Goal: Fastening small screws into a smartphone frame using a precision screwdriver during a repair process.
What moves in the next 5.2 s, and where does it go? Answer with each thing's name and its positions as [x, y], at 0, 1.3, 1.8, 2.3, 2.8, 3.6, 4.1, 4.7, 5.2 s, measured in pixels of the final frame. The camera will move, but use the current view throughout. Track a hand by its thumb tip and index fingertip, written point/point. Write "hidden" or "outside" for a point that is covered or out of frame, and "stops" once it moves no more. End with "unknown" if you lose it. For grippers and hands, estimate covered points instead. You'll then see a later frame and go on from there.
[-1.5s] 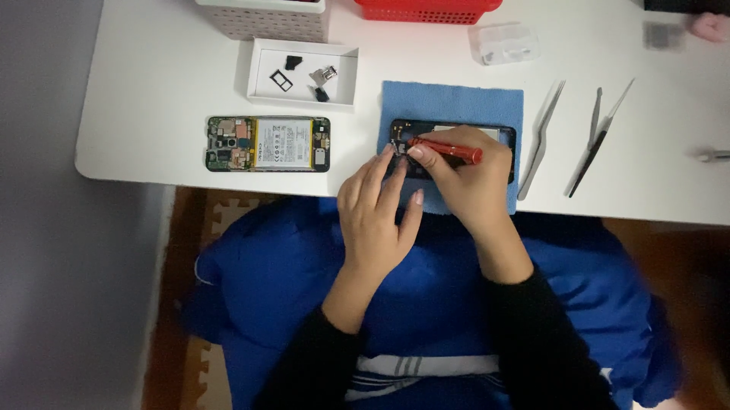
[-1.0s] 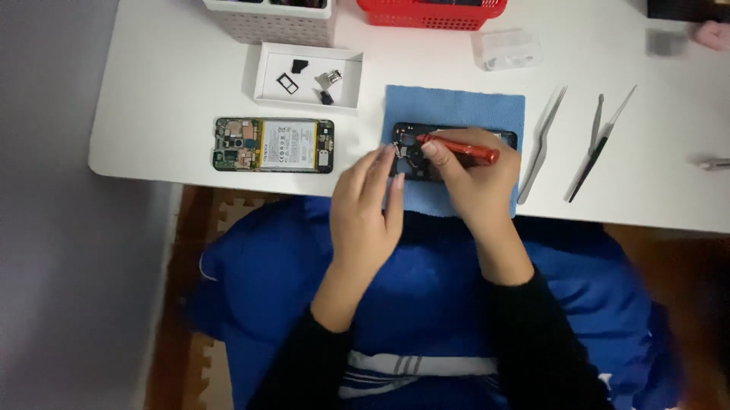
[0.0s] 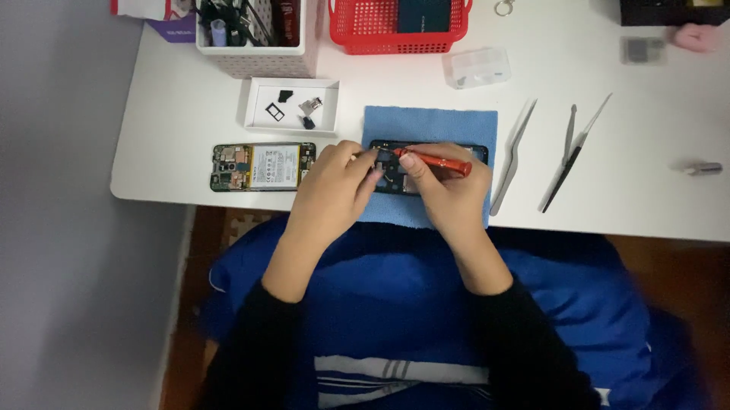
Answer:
red precision screwdriver: [433, 161] [432, 162] [432, 162] [432, 161] [433, 163] [421, 168] [417, 173] stops
left hand: [378, 170]/[376, 159] [363, 150]/[368, 141] [367, 173]/[371, 161] [369, 171]/[369, 166] [371, 173]/[373, 161] [357, 183]/[361, 172] [358, 186]/[362, 178] [364, 186]/[364, 174] [371, 188]/[369, 170]
right hand: [398, 155]/[407, 150] [400, 154]/[409, 152] [401, 155]/[407, 151] [400, 155]/[409, 153] [398, 155]/[407, 151] [390, 161]/[400, 160] [386, 167]/[396, 165] [380, 168]/[392, 163] [378, 167]/[392, 163]

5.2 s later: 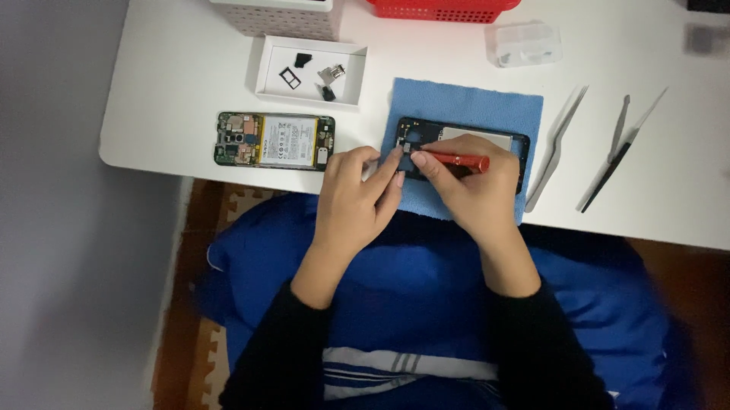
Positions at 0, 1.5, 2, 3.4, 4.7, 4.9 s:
right hand: [412, 150]/[427, 146] [418, 145]/[430, 145] [418, 144]/[429, 143] [427, 152]/[428, 161] stops

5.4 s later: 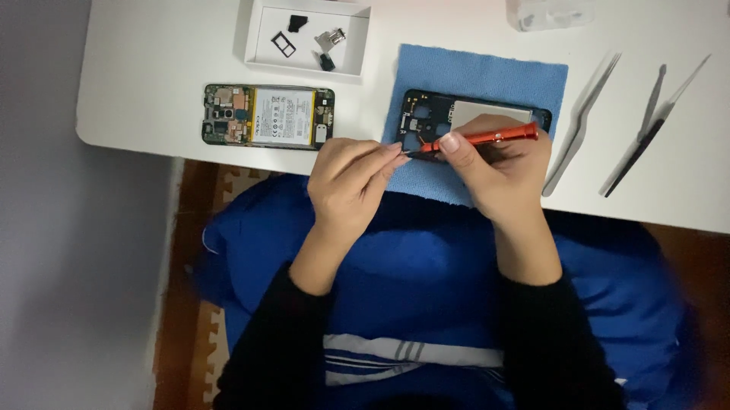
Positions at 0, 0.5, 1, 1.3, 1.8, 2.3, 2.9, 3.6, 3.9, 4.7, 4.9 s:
red precision screwdriver: [478, 139] [477, 140] [474, 141] [475, 140] [476, 137] [475, 138] [477, 137] [477, 137] [476, 138] [491, 117] [474, 104]
right hand: [439, 131]/[440, 144] [440, 132]/[440, 146] [432, 135]/[438, 145] [435, 132]/[439, 142] [440, 130]/[440, 140] [442, 129]/[443, 144] [441, 130]/[441, 141] [438, 130]/[440, 139] [436, 131]/[440, 138] [459, 97]/[460, 118] [452, 93]/[441, 111]

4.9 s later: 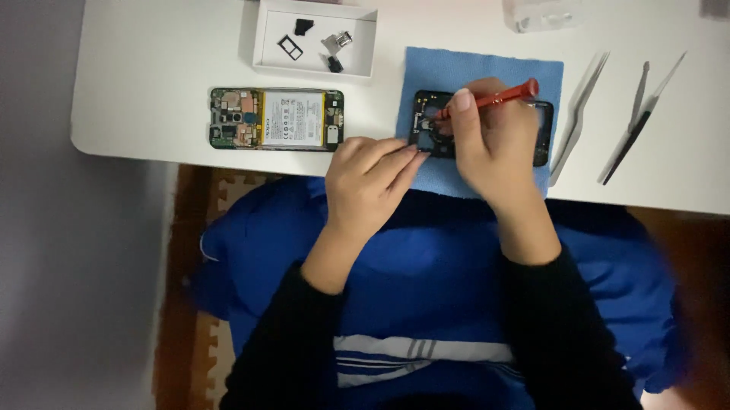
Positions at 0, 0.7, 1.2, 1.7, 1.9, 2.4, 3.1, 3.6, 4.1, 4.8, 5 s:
red precision screwdriver: [486, 101] [471, 106] [468, 107] [443, 87] [433, 93] [425, 90] [427, 91] [433, 90] [431, 96] [426, 101] [431, 96]
left hand: [422, 151]/[417, 149] [419, 150]/[413, 153] [420, 150]/[413, 152] [466, 136]/[435, 87] [460, 106]/[434, 90] [426, 99]/[438, 98] [427, 114]/[420, 108] [429, 116]/[430, 111] [424, 122]/[432, 125] [432, 123]/[422, 112] [426, 122]/[435, 123]
right hand: [466, 91]/[453, 108] [444, 104]/[440, 116] [441, 106]/[438, 117] [421, 107]/[434, 114] [433, 109]/[453, 125] [440, 91]/[427, 70] [437, 80]/[462, 108] [432, 76]/[457, 110] [416, 88]/[444, 108] [429, 95]/[441, 116] [434, 86]/[447, 115]

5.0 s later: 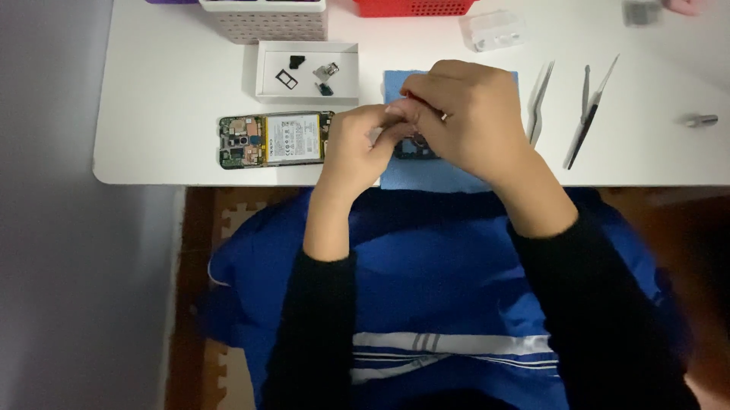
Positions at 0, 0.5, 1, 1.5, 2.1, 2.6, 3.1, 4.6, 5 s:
red precision screwdriver: [409, 101] [411, 101] [489, 71] [586, 32] [554, 24] [542, 26] [547, 25] [458, 131] [456, 133]
left hand: [408, 125]/[416, 125] [404, 124]/[411, 125] [396, 125]/[401, 111] [402, 130]/[405, 124] [405, 128]/[407, 119] [404, 130]/[407, 120] [405, 128]/[407, 119] [389, 124]/[402, 109] [390, 126]/[403, 112]
right hand: [411, 92]/[424, 114] [406, 94]/[415, 110] [514, 43]/[489, 69] [602, 18]/[591, 22] [556, 15]/[550, 18] [543, 16]/[540, 22] [549, 16]/[545, 20] [452, 132]/[451, 123] [450, 133]/[449, 124]

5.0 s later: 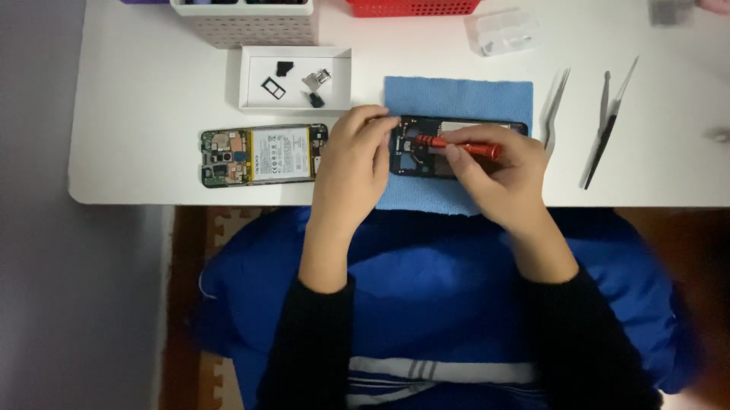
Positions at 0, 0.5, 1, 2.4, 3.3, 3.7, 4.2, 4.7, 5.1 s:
red precision screwdriver: [456, 146] [456, 145] [466, 144] [495, 146] [494, 144] [492, 143] [491, 143] [467, 117] [456, 101]
left hand: [384, 136]/[398, 120] [385, 135]/[399, 121] [406, 140]/[403, 126] [420, 148]/[420, 142] [420, 146]/[422, 140] [420, 147]/[419, 145] [425, 152]/[417, 125] [417, 176]/[402, 131] [415, 177]/[399, 140]
right hand: [450, 145]/[449, 136] [451, 145]/[451, 134] [459, 141]/[460, 135] [495, 142]/[493, 138] [496, 141]/[496, 135] [496, 136]/[485, 138] [498, 135]/[491, 137] [469, 101]/[468, 112] [454, 77]/[453, 102]

